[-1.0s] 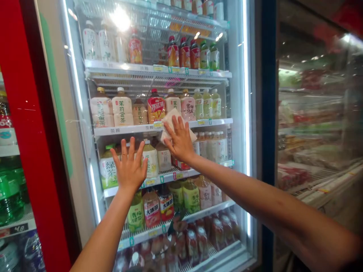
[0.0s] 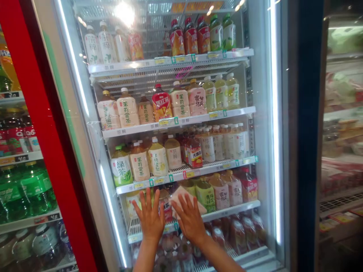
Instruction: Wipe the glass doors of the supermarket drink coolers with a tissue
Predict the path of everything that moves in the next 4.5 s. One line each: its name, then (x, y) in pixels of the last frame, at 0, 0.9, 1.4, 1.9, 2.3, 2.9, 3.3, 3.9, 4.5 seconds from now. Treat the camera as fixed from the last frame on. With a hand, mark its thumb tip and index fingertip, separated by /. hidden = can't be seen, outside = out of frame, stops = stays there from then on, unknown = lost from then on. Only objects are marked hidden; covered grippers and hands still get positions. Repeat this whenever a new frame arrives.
white tissue: (186, 202) (232, 183) (265, 154) (263, 163) (246, 152) (170, 176) (161, 154) (188, 121) (199, 147)
left hand: (160, 205)/(158, 193) (189, 202)/(190, 187) (217, 184)/(224, 169) (216, 183)/(222, 167) (216, 187)/(221, 170) (148, 183)/(145, 167) (144, 182)/(140, 167) (145, 182)/(140, 168) (174, 174)/(181, 156)
right hand: (178, 205)/(171, 192) (221, 186)/(225, 173) (251, 165)/(261, 152) (250, 169)/(261, 155) (230, 162)/(241, 149) (166, 189)/(152, 180) (155, 169)/(141, 157) (176, 135)/(174, 118) (192, 157)/(184, 140)

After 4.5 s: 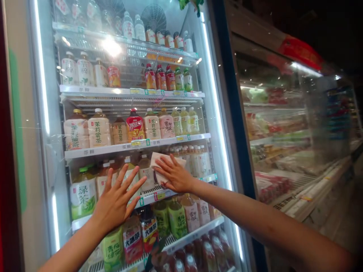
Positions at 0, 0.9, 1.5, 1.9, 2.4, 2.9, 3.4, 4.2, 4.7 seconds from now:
white tissue: (167, 167) (207, 141) (144, 140) (140, 165) (154, 192) (169, 209) (189, 227) (165, 209) (144, 201)
left hand: (141, 197)/(148, 178) (170, 159)/(172, 143) (125, 160)/(125, 142) (125, 180)/(118, 162) (126, 229)/(122, 213) (146, 256)/(143, 238) (167, 245)/(167, 227) (141, 215)/(141, 199) (123, 210)/(123, 194)
right hand: (161, 177)/(153, 161) (194, 147)/(203, 135) (133, 149)/(130, 130) (128, 176)/(124, 158) (143, 206)/(144, 190) (159, 226)/(163, 209) (179, 235)/(181, 219) (158, 217)/(158, 200) (137, 213)/(124, 200)

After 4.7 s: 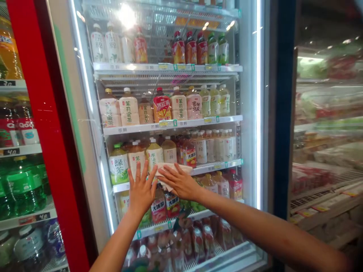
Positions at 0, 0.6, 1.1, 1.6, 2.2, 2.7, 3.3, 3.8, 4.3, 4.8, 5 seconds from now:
white tissue: (173, 175) (174, 119) (169, 134) (202, 116) (223, 117) (228, 134) (209, 162) (179, 175) (176, 164) (171, 167) (178, 143)
left hand: (155, 180)/(157, 166) (145, 171)/(145, 155) (153, 153)/(155, 135) (178, 142)/(185, 121) (197, 140)/(204, 122) (188, 160)/(195, 143) (181, 181)/(181, 165) (160, 190)/(158, 173) (153, 189)/(149, 173) (155, 180)/(151, 166) (156, 175)/(153, 160)
right hand: (167, 184)/(156, 172) (163, 138)/(158, 120) (159, 145)/(152, 126) (188, 133)/(188, 115) (212, 124)/(218, 107) (217, 141)/(229, 127) (194, 171)/(204, 157) (169, 185)/(166, 171) (167, 178)/(165, 163) (164, 179)/(155, 165) (168, 160)/(165, 144)

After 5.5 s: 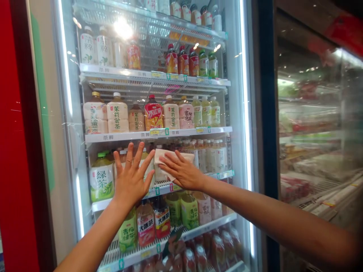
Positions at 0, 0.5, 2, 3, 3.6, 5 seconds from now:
white tissue: (172, 162) (194, 142) (186, 181) (229, 176) (250, 163) (153, 222)
left hand: (154, 169)/(154, 150) (167, 166)/(170, 146) (166, 183)/(171, 167) (198, 184)/(208, 170) (213, 177)/(223, 166) (127, 233)/(126, 215)
right hand: (167, 174)/(158, 159) (179, 157)/(182, 140) (175, 187)/(179, 171) (220, 175)/(230, 163) (236, 168)/(249, 158) (139, 232)/(135, 215)

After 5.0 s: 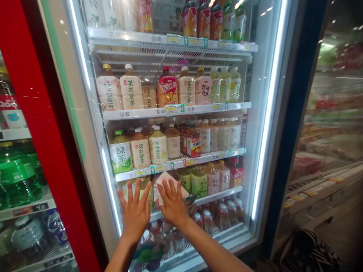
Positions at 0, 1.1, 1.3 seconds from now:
white tissue: (171, 188) (246, 187) (253, 179)
left hand: (149, 196)/(149, 182) (226, 196)/(236, 183) (231, 196)/(241, 183)
right hand: (159, 196)/(156, 183) (234, 180)/(248, 171) (242, 176)/(257, 167)

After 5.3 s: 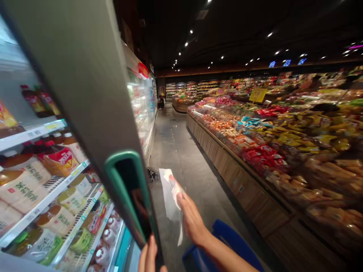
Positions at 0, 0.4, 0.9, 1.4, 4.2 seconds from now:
white tissue: (172, 198) (217, 187) hidden hidden hidden
glass cooler door: hidden (175, 102) hidden hidden (178, 161)
right hand: (178, 195)/(171, 177) (221, 181)/(223, 163) unknown

